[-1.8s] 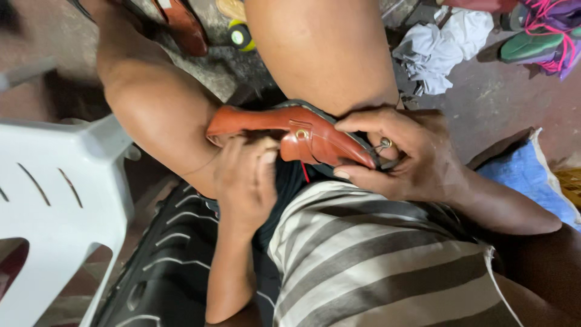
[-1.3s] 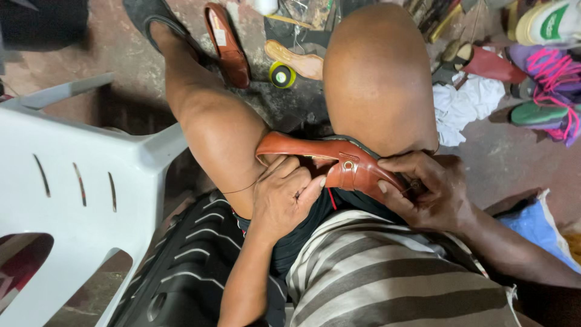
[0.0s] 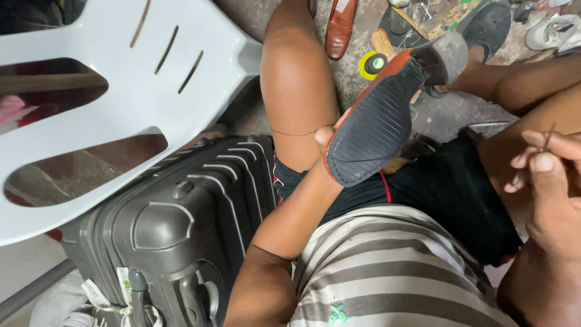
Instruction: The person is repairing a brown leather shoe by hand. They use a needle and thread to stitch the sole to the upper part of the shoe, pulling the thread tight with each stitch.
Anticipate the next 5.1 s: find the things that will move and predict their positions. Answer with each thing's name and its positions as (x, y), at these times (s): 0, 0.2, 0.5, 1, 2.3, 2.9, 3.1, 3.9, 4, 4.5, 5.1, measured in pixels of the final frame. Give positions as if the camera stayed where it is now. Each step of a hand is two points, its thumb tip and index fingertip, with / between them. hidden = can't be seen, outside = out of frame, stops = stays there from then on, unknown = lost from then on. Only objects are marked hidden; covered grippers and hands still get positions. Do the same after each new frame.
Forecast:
brown leather heeled loafer: (386, 114) (391, 112) (403, 107) (400, 99) (425, 91) (414, 103) (395, 102) (407, 120) (403, 124) (405, 122) (419, 156)
stitching awl with yellowish handle: (547, 145) (483, 161) (371, 188) (371, 174) hidden hidden hidden hidden hidden hidden (562, 235)
black sewing thread: (298, 134) (306, 131) (311, 127) (307, 122) (348, 104) (355, 106) (351, 109) (336, 107) (338, 112) (336, 110) (291, 133)
left hand: (354, 140)/(420, 79) (358, 147)/(420, 84) (359, 160)/(416, 99) (352, 160)/(405, 98) (421, 181)/(440, 127) (445, 198)/(438, 158) (443, 195)/(437, 153) (454, 197)/(442, 165) (454, 194)/(440, 162) (457, 197)/(451, 164) (268, 123)/(260, 119)
right hand: (541, 157)/(534, 144) (489, 170)/(492, 155) (393, 194)/(376, 176) (404, 192)/(378, 168) (454, 197)/(440, 171) (471, 215)/(464, 195) (468, 208)/(457, 189) (492, 214)/(480, 191) (489, 217)/(482, 193) (481, 210)/(486, 202) (525, 221)/(520, 212)

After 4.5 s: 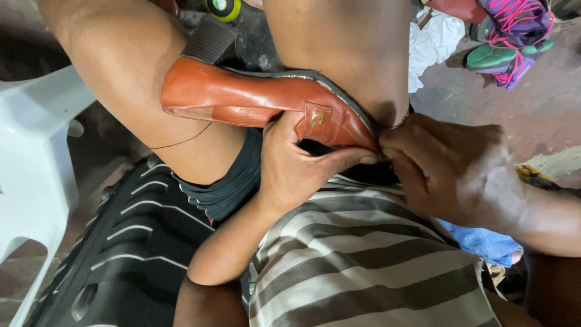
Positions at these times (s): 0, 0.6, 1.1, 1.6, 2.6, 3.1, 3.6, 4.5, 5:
brown leather heeled loafer: (271, 100) (320, 110) (326, 101) (316, 113) (291, 111) (290, 110) (296, 116) (314, 106) (307, 111)
stitching awl with yellowish handle: hidden (485, 123) (489, 107) (491, 117) (397, 135) hidden hidden hidden hidden
black sewing thread: (183, 141) (175, 173) (278, 157) (176, 181) hidden hidden hidden hidden hidden
left hand: (366, 151)/(342, 119) (138, 183)/(129, 183) (276, 162)/(260, 164) (220, 177)/(233, 174) (294, 141)/(308, 131) (300, 139)/(314, 133) (306, 143)/(318, 130) (310, 131)/(323, 123) (295, 151)/(317, 141)
right hand: (397, 149)/(395, 141) (447, 124)/(438, 118) (457, 115)/(447, 113) (458, 121)/(441, 113) (422, 152)/(406, 132) (410, 166)/(396, 139) (428, 151)/(405, 135) (457, 149)/(420, 121) (431, 163)/(408, 134)

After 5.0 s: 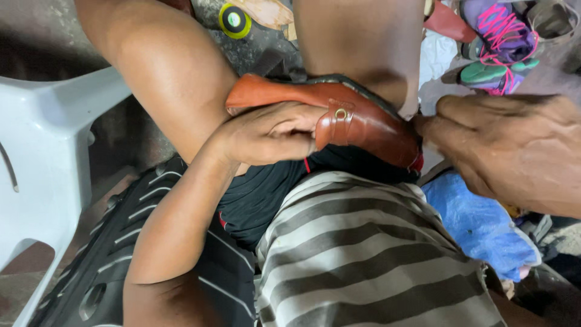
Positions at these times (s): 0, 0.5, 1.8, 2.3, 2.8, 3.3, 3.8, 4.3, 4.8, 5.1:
black sewing thread: hidden (408, 116) (415, 120) (409, 126) (405, 120) (415, 115) (419, 111) (415, 121) (416, 116) (411, 117)
left hand: (316, 148)/(335, 139) (344, 152)/(348, 144) (350, 144)/(354, 133) (352, 146)/(360, 134) (348, 141)/(356, 130) (342, 151)/(350, 135) (343, 156)/(361, 130) (339, 162)/(355, 140) (342, 154)/(352, 133) (340, 154)/(349, 136)
right hand: (444, 155)/(421, 129) (420, 164)/(424, 144) (455, 152)/(420, 132) (444, 150)/(432, 146) (429, 144)/(422, 139) (448, 153)/(434, 135) (427, 155)/(415, 134) (416, 157)/(411, 141) (431, 157)/(422, 130) (430, 155)/(417, 137)

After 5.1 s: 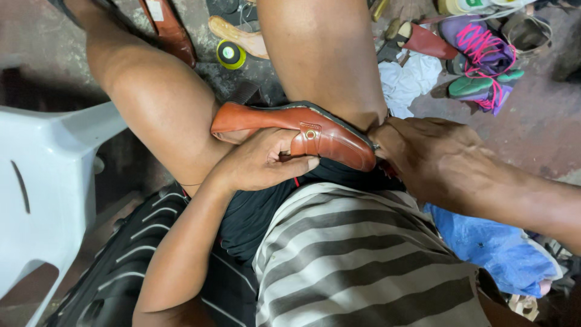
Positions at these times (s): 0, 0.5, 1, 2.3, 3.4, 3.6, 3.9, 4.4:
brown leather heeled loafer: (295, 130) (298, 131) (292, 134) (314, 115) (313, 113) (313, 115) (311, 113) (303, 115)
stitching awl with yellowish handle: (378, 148) (426, 127) (419, 126) hidden (370, 155) (377, 141) (383, 153) (380, 144)
black sewing thread: (376, 127) (379, 127) (377, 128) (394, 167) (322, 145) (308, 143) (314, 133) (308, 136)
left hand: (314, 166)/(322, 148) (311, 167)/(320, 153) (314, 160)/(312, 152) (382, 139)/(380, 128) (296, 140)/(297, 126) (298, 143)/(300, 121) (296, 144)/(299, 122) (292, 149)/(294, 126)
right hand: (398, 161)/(384, 145) (389, 155)/(442, 133) (385, 154)/(435, 135) (392, 197)/(373, 152) (355, 175)/(356, 166) (369, 161)/(369, 169) (359, 176)/(344, 149) (352, 153)/(347, 145)

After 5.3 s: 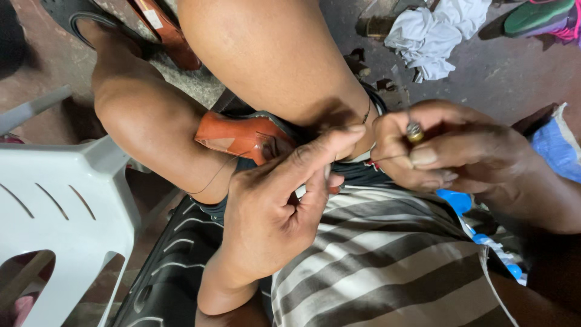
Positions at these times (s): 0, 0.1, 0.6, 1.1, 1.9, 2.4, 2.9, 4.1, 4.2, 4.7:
brown leather heeled loafer: (259, 139) (255, 140) (261, 137) (260, 134) (254, 131) (270, 144) (287, 131) (286, 136) (284, 133) (277, 136)
stitching awl with yellowish handle: (414, 133) (425, 107) (381, 143) (378, 153) (375, 167) (367, 156) (387, 139) (382, 142) (381, 139) (373, 149)
black sewing thread: (368, 161) (378, 146) (347, 158) (367, 184) (361, 178) (197, 197) hidden (195, 179) (180, 183) (180, 181)
left hand: (322, 169)/(343, 137) (335, 173)/(350, 121) (366, 183)/(340, 99) (365, 188)/(343, 89) (355, 179)/(338, 95) (260, 183)/(231, 164) (206, 183)/(226, 180) (155, 199)/(141, 194) (238, 169)/(232, 156) (271, 149)/(253, 154)
right hand: (417, 156)/(405, 164) (422, 137)/(410, 148) (344, 153)/(347, 149) (418, 96)/(408, 75) (373, 189)/(347, 142) (339, 203)/(330, 138) (348, 176)/(351, 113) (354, 173)/(353, 121) (352, 171)/(351, 119) (347, 189)/(337, 117)

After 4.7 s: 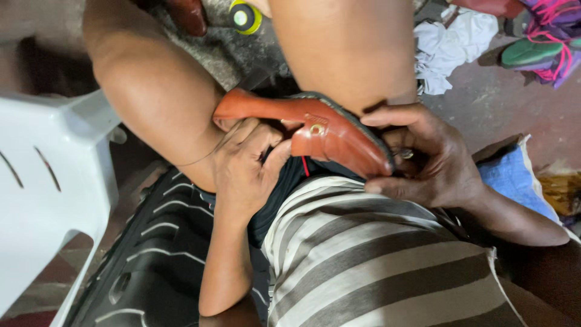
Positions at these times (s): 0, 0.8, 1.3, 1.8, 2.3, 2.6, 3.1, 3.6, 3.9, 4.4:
brown leather heeled loafer: (307, 127) (294, 128) (296, 126) (299, 131) (307, 139) (299, 134) (296, 134) (305, 143) (284, 132) (284, 134)
stitching awl with yellowish handle: (406, 153) (385, 148) (390, 149) (388, 147) (391, 157) (403, 151) (406, 113) (408, 154) (389, 156) (365, 157)
black sewing thread: (195, 161) (198, 154) (197, 154) (204, 157) (209, 164) (207, 155) (206, 162) (390, 132) (417, 127) (207, 164)
left hand: (297, 140)/(277, 143) (293, 138)/(257, 153) (282, 143)/(258, 156) (299, 147)/(291, 139) (296, 151)/(276, 162) (292, 146)/(274, 157) (285, 142)/(265, 157) (312, 185)/(312, 132) (261, 184)/(275, 104) (263, 209)/(281, 121)
right hand: (370, 191)/(373, 117) (352, 194)/(359, 124) (351, 181)/(353, 125) (352, 181)/(356, 126) (364, 170)/(357, 139) (378, 179)/(377, 142) (385, 121)/(395, 143) (421, 139)/(394, 155) (447, 119)/(426, 100) (386, 176)/(365, 158)

